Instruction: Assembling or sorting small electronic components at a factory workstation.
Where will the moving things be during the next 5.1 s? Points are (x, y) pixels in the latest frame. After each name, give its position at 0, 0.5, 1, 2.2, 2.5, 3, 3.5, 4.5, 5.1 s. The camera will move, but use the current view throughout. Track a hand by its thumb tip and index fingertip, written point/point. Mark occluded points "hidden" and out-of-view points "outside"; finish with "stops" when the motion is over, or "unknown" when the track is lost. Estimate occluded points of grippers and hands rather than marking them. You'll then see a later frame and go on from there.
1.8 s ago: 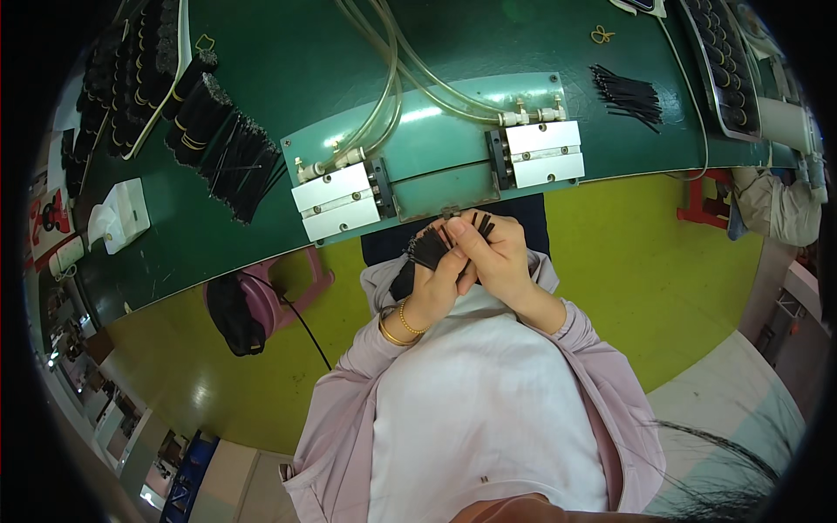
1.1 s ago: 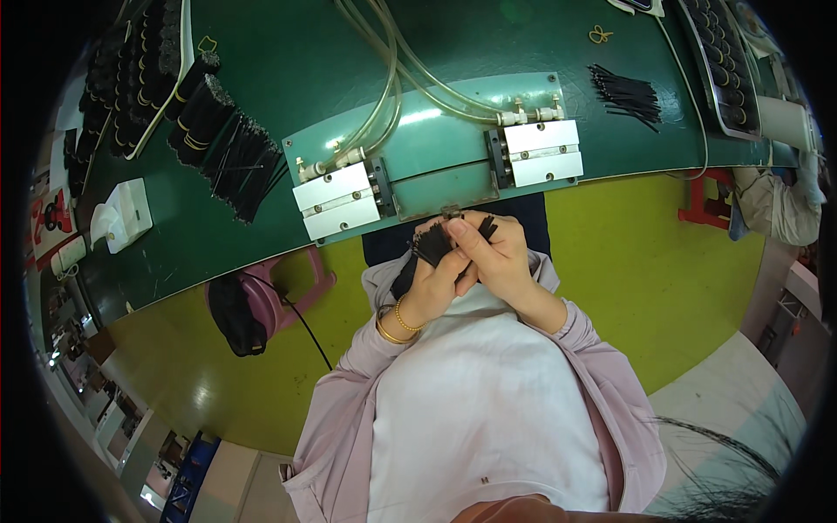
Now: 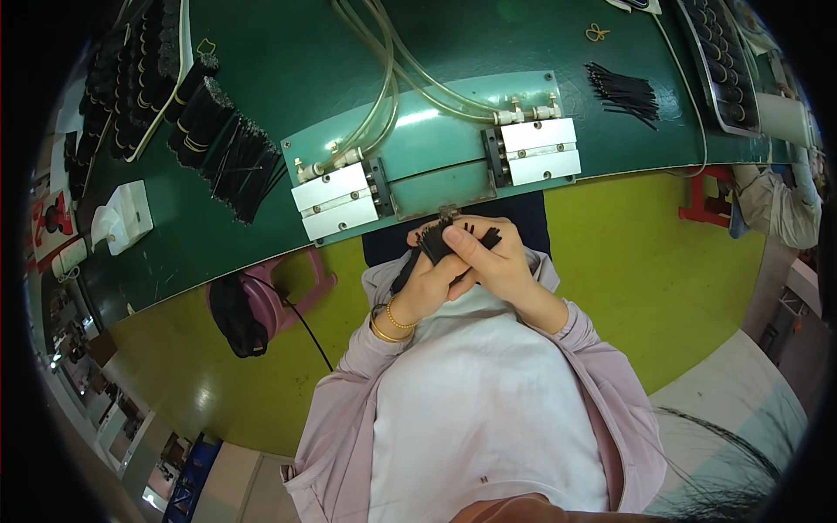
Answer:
bunch of short black wires: (435, 243) (428, 258) (429, 258) (431, 256) (431, 253) (430, 250) (429, 248) (427, 245) (434, 247)
left hand: (463, 251)/(469, 256) (459, 249)/(465, 255) (462, 246)/(467, 253) (467, 252)/(471, 254) (465, 248)/(470, 246) (465, 245)/(471, 248) (462, 246)/(471, 246) (460, 247)/(468, 239) (465, 250)/(472, 247)
right hand: (454, 230)/(443, 252) (454, 227)/(435, 241) (454, 221)/(447, 249) (458, 226)/(460, 248) (455, 225)/(452, 242) (457, 223)/(450, 242) (456, 225)/(450, 237) (454, 220)/(452, 235) (459, 221)/(446, 239)

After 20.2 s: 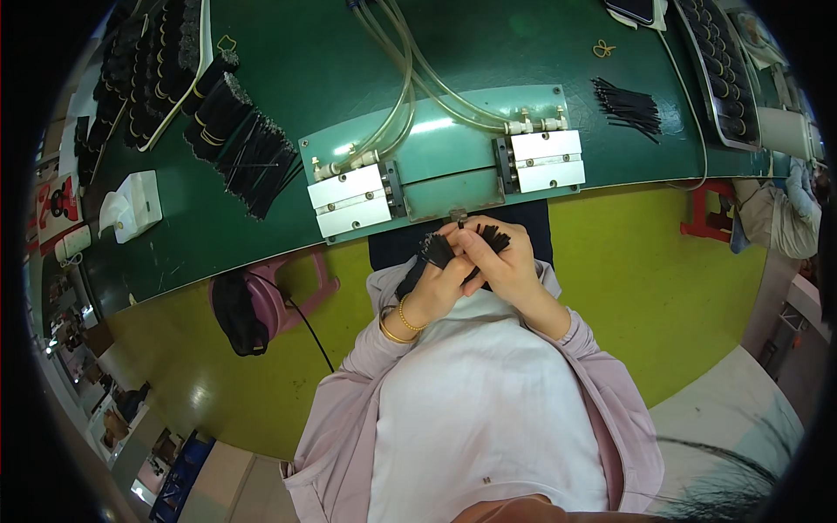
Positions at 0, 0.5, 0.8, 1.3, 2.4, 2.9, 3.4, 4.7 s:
bunch of short black wires: (438, 251) (435, 262) (435, 261) (439, 251) (444, 247) (472, 249) (464, 247) (435, 263)
bunch of short black wires: (494, 241) (494, 236) (493, 236) (497, 239) (498, 242) (514, 237) (511, 237) (493, 240)
left hand: (468, 255)/(480, 254) (472, 250)/(481, 257) (471, 247)/(480, 250) (472, 254)/(482, 243) (475, 264)/(482, 266) (494, 255)/(493, 269) (486, 247)/(489, 259) (468, 247)/(484, 252)
right hand: (466, 231)/(456, 237) (465, 225)/(446, 233) (465, 224)/(447, 233) (467, 228)/(452, 240) (465, 234)/(453, 236) (484, 225)/(470, 232) (484, 223)/(470, 234) (461, 225)/(449, 234)

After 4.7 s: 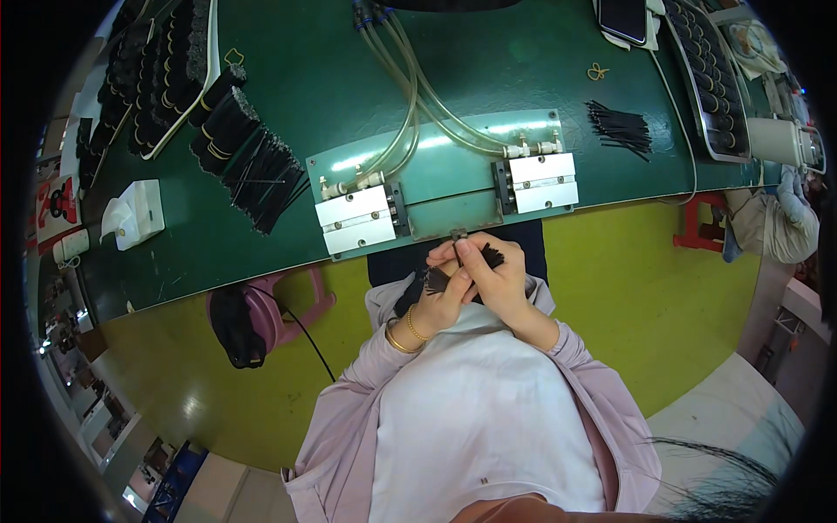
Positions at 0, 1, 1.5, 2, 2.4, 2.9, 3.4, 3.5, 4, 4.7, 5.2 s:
bunch of short black wires: (435, 280) (435, 280) (428, 277) (434, 273) (432, 263) (284, 249) (280, 209) (276, 203) hidden hidden hidden
bunch of short black wires: (492, 258) (492, 259) (489, 252) (500, 255) (616, 232) (606, 149) (620, 153) stops
loose batch of black wires: (267, 178) (267, 178) (267, 178) (267, 178) (267, 178) (267, 178) (267, 178) (263, 172) (275, 167) (255, 160) (241, 155)
left hand: (467, 265)/(483, 269) (470, 269)/(479, 278) (457, 259)/(475, 254) (466, 262)/(485, 258) (466, 264)/(483, 277) (308, 249)/(303, 256) (285, 229)/(262, 219) (282, 213)/(249, 193) (282, 194)/(258, 165) (260, 179)/(236, 167) (251, 175)/(231, 154)
right hand: (461, 244)/(449, 253) (464, 245)/(451, 257) (463, 239)/(451, 254) (486, 241)/(471, 253) (610, 214)/(580, 229) (599, 164)/(617, 144) (616, 156)/(625, 140) (617, 157)/(625, 142) stops

